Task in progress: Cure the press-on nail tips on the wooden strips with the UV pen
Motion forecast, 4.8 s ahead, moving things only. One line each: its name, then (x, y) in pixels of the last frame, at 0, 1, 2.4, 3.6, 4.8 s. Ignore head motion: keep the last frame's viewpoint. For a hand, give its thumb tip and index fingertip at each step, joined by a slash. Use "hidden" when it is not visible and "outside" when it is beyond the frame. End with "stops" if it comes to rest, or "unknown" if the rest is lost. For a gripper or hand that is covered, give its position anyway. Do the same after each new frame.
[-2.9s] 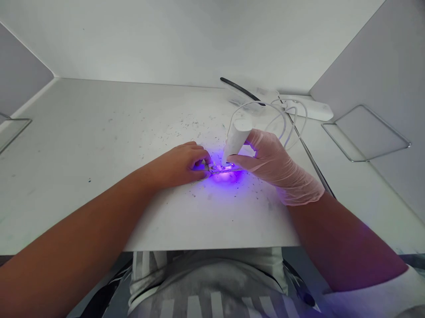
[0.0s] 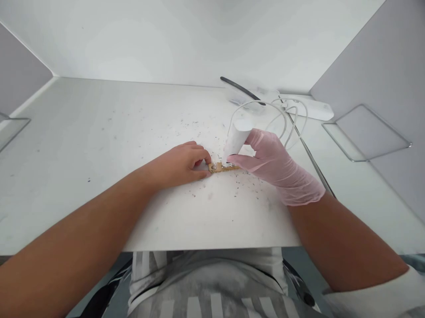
left hand: (207, 173)/(207, 169) (210, 173)/(209, 170) (214, 173)/(213, 172) (216, 173)/(214, 172) (217, 174)/(219, 169)

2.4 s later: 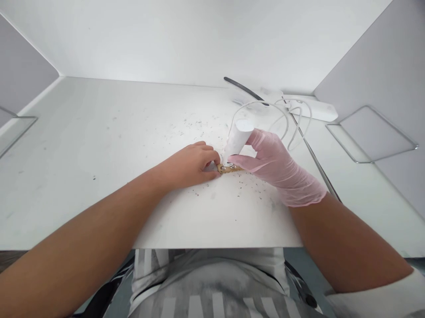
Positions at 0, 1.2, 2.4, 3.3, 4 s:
left hand: (217, 173)/(216, 172) (219, 173)/(217, 172) (220, 174)/(222, 169) (214, 169)/(215, 170) (209, 157)/(213, 156)

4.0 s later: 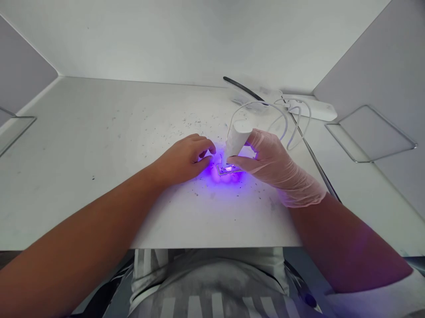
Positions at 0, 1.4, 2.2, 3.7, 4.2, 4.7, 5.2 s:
left hand: (209, 157)/(212, 156) (204, 165)/(205, 169) stops

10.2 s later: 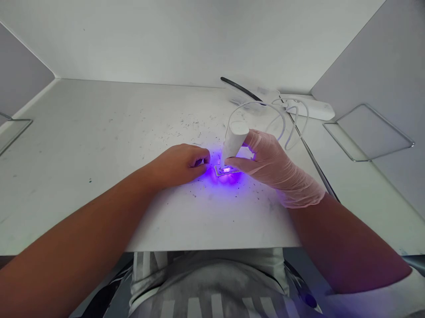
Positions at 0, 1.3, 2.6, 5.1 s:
left hand: (204, 166)/(205, 170) (203, 165)/(205, 170) (203, 162)/(208, 162) unknown

